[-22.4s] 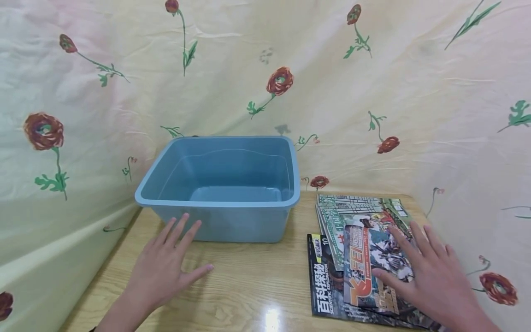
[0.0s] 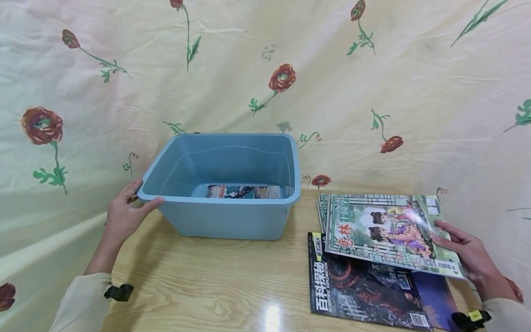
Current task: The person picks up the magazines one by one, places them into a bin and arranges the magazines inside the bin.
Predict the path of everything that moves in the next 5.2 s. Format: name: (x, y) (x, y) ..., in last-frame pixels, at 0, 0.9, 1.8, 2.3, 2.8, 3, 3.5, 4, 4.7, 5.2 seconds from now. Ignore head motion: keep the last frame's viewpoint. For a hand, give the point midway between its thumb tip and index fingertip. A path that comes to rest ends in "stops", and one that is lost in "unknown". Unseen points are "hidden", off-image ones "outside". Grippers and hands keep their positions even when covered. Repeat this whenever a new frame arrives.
green magazine with two cartoon girls: (388, 231) (394, 202) (396, 200) (394, 198) (363, 182) (361, 182) (360, 182) stops
left hand: (158, 188) (159, 188) (175, 210) (196, 221) (198, 221) (207, 219) (222, 214) (232, 211) (244, 212) (257, 212)
right hand: (446, 228) (461, 199) (461, 197) (458, 194) (426, 179) (424, 178) stops

